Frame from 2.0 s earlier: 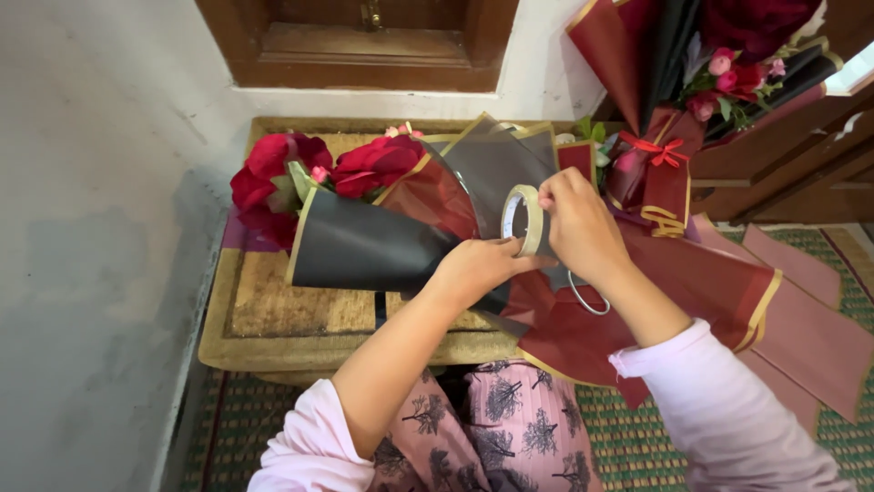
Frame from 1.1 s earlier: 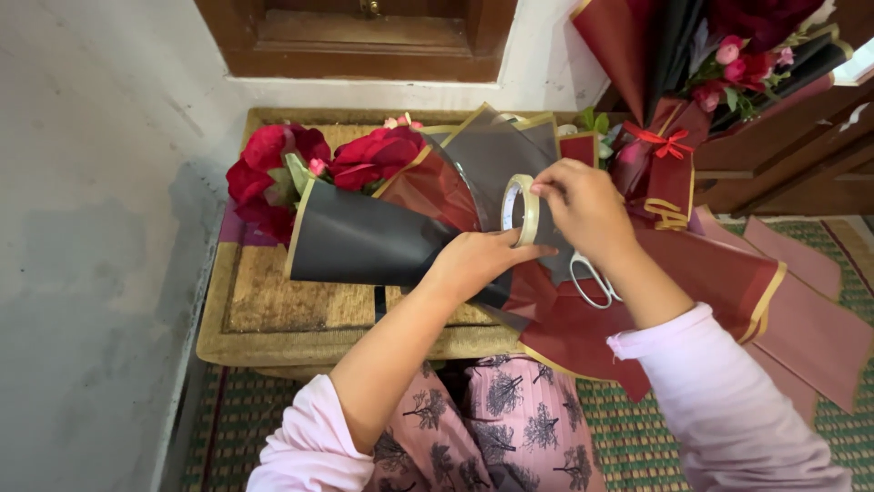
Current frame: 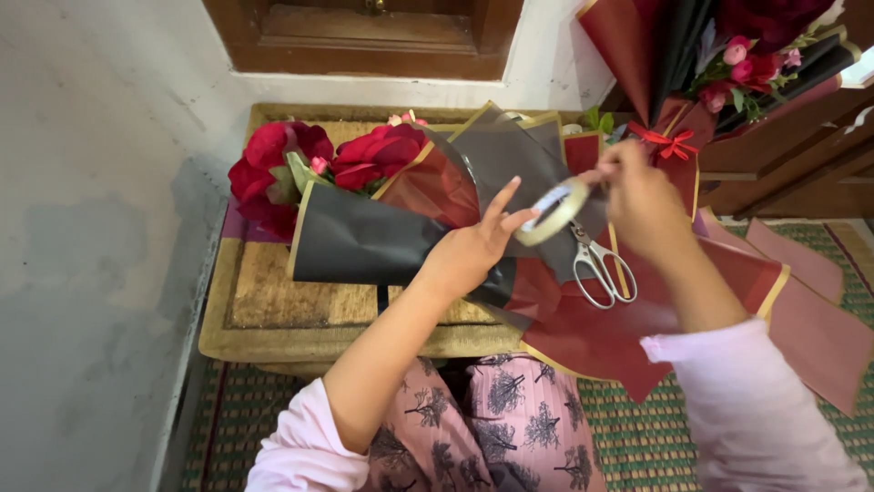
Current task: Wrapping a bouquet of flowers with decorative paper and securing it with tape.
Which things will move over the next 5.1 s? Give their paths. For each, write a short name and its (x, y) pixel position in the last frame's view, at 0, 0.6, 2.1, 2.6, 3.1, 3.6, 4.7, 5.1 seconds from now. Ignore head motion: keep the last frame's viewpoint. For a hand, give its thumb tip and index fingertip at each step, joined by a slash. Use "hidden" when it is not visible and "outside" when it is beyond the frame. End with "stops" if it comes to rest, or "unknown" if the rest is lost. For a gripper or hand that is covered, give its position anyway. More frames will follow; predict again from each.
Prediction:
roll of clear tape: (552, 212) (470, 323) (483, 291) (450, 299) (457, 298) (455, 296) (445, 289) (441, 284)
left hand: (487, 233)/(535, 204) (485, 230)/(497, 221) (484, 328)/(489, 323) (464, 307)/(460, 316) (479, 304)/(463, 307) (474, 301)/(459, 302) (458, 286)/(457, 307) (456, 284)/(450, 307)
right hand: (611, 178)/(607, 166) (502, 260)/(501, 257) (498, 236)/(503, 239) (500, 223)/(499, 226) (498, 220)/(495, 225) (492, 217)/(508, 209) (493, 281)/(472, 253) (462, 306)/(472, 211)

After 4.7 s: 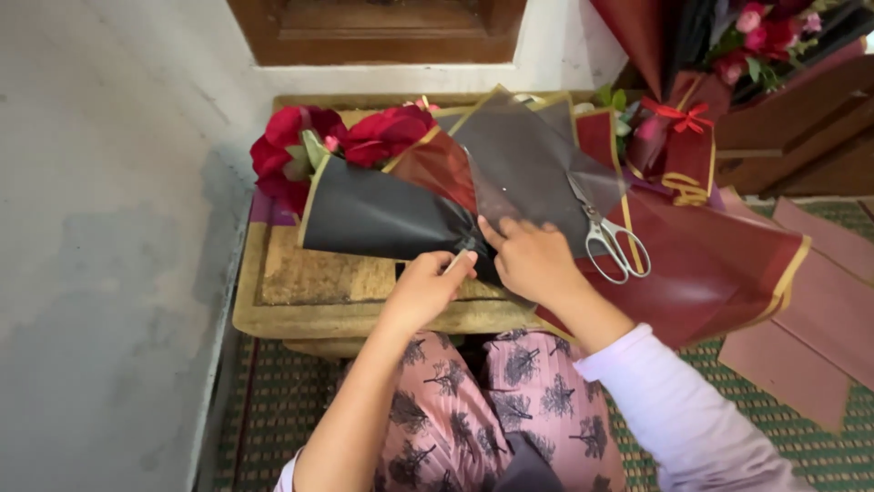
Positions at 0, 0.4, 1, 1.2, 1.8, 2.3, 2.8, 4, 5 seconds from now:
flower bouquet in black and maroon paper, without a bow: (400, 197) (400, 197) (402, 143) (409, 158) (403, 155) stops
roll of clear tape: (456, 262) (452, 258) (447, 243) (445, 237) (440, 249) (436, 257) (427, 271) (418, 275) (397, 196)
silver scissors: (602, 230) (602, 230) (602, 230) (602, 230) (602, 230) (593, 230) (621, 257) (529, 272) (585, 207)
left hand: (469, 259)/(468, 280) (466, 257)/(462, 280) (462, 242)/(460, 264) (457, 235)/(461, 257) (461, 224)/(458, 253) (453, 221)/(445, 240) (450, 228)/(457, 244) (445, 245)/(443, 258) (450, 226)/(435, 175)
right hand: (503, 256)/(484, 230) (474, 281)/(482, 188) (478, 218)/(511, 128) (476, 227)/(492, 152) (492, 235)/(482, 174) (600, 250)/(616, 248) (633, 261)/(616, 281) (536, 276)/(535, 285) (522, 195)/(526, 177)

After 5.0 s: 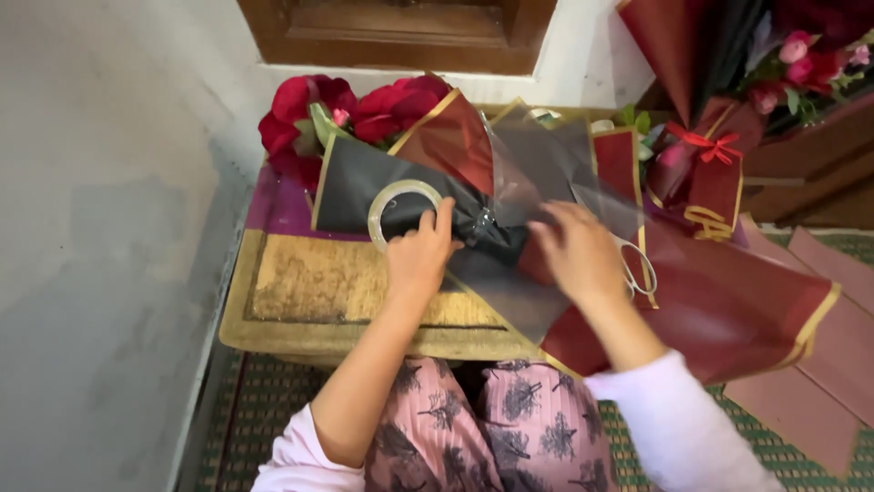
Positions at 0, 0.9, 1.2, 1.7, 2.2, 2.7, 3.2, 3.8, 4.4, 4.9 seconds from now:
flower bouquet in black and maroon paper, without a bow: (407, 167) (407, 167) (407, 167) (412, 161) (482, 144) (459, 143) (456, 146) (477, 110) (489, 85) (489, 77)
roll of clear tape: (406, 216) (409, 208) (411, 204) (403, 202) (386, 204) (323, 233) (389, 234) (382, 193) (396, 143) (397, 130)
left hand: (458, 250)/(446, 197) (463, 245)/(445, 191) (456, 243)/(449, 188) (452, 238)/(443, 191) (454, 239)/(427, 207) (380, 227)/(337, 219) (436, 228)/(384, 209) (434, 198)/(373, 161) (434, 175)/(405, 120) (439, 160)/(403, 106)
right hand: (538, 228)/(543, 208) (474, 180)/(500, 123) (496, 153)/(491, 136) (507, 194)/(512, 176) (542, 216)/(585, 158) (473, 228)/(474, 208) (536, 177)/(553, 170) (486, 198)/(500, 166) (475, 193)/(486, 148) (472, 181)/(488, 139)

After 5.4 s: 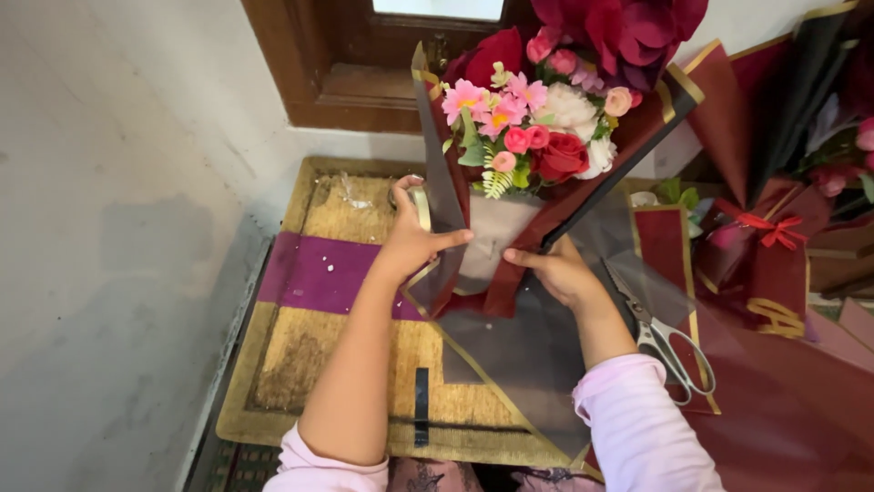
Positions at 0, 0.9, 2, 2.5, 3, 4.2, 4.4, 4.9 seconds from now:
flower bouquet in black and maroon paper, without a bow: (526, 164) (506, 142) (470, 120) stops
roll of clear tape: (419, 209) (390, 206) (366, 203) (385, 178) (449, 215) (514, 241) (507, 238) (515, 234)
left hand: (471, 238)/(421, 183) (458, 218)/(395, 170) (445, 195)/(371, 162) (393, 161)/(386, 172) (440, 178)/(436, 172) (471, 231)/(470, 222) (467, 226)/(462, 214) (442, 220)/(436, 183)
right hand: (504, 260)/(526, 214) (493, 239)/(512, 198) (488, 223)/(530, 188) (495, 194)/(513, 172) (427, 285)/(432, 242) (515, 240)/(515, 246) (509, 249)/(507, 250) (511, 241)/(514, 241)

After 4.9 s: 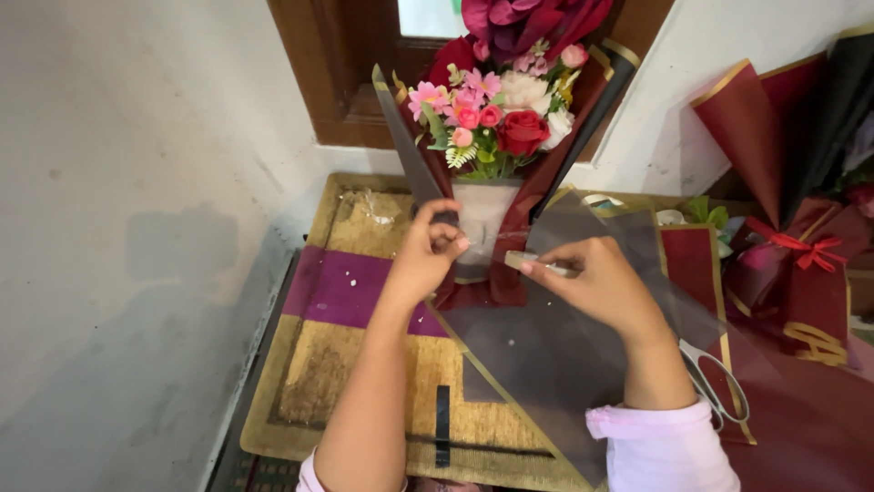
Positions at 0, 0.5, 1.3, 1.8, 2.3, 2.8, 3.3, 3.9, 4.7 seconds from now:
roll of clear tape: (538, 264) (560, 252) (558, 238) (555, 237) (559, 235) (558, 239) (558, 272) (571, 279) (573, 289)
silver scissors: (702, 369) (702, 369) (702, 369) (702, 369) (702, 369) (702, 369) (686, 368) (727, 351) (620, 262)
left hand: (464, 246)/(458, 209) (430, 231)/(414, 199) (432, 229)/(405, 204) (438, 227)/(414, 213) (422, 228)/(417, 224) (525, 262)/(534, 240) (529, 270)/(531, 245) (564, 283)/(569, 273) (584, 315)/(580, 283)
right hand: (534, 271)/(538, 271) (551, 255)/(563, 255) (544, 239)/(565, 239) (542, 235)/(552, 223) (542, 232)/(548, 227) (553, 248)/(551, 224) (684, 394)/(703, 383) (746, 391)/(779, 362) (660, 283)/(691, 262)

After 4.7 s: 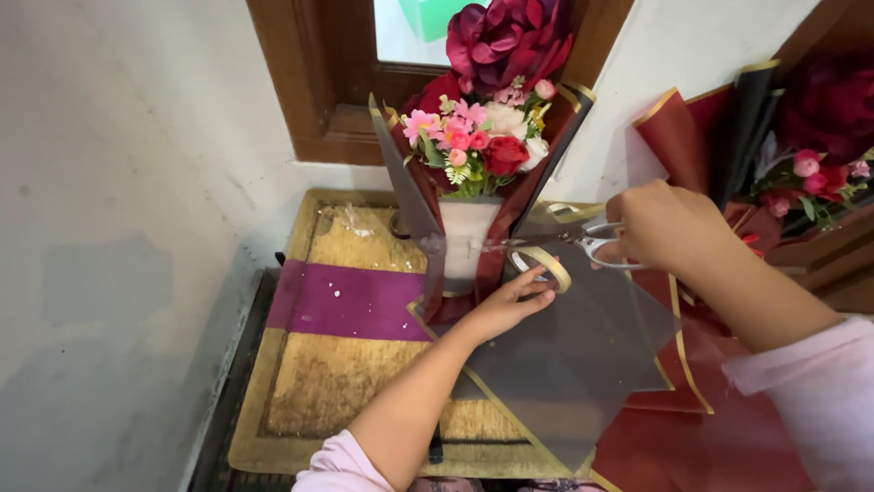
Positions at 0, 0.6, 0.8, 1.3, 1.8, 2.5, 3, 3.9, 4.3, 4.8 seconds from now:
flower bouquet in black and maroon paper, without a bow: (478, 167) (478, 167) (478, 167) (478, 167) (478, 167) (492, 166) (498, 170) (496, 160) (483, 177) (485, 179)
roll of clear tape: (539, 269) (539, 266) (537, 269) (556, 290) (580, 308) stops
silver scissors: (576, 238) (583, 224) (616, 220) (603, 308) (613, 310) stops
left hand: (549, 297)/(543, 271) (551, 300)/(545, 273) (542, 280)/(555, 271) (562, 302)/(566, 303) (409, 214)/(374, 207) (407, 212)/(433, 227) (436, 238)/(443, 239) (436, 289)/(418, 284) (425, 317)/(417, 326) (401, 276)/(391, 261)
right hand: (609, 260)/(632, 241) (618, 241)/(644, 212) (652, 246)/(680, 224) (609, 286)/(619, 298) (527, 260)/(538, 247) (497, 224)/(508, 217) (499, 247)/(505, 226) (491, 254)/(503, 222) (476, 245)/(483, 230) (475, 252)/(480, 231)

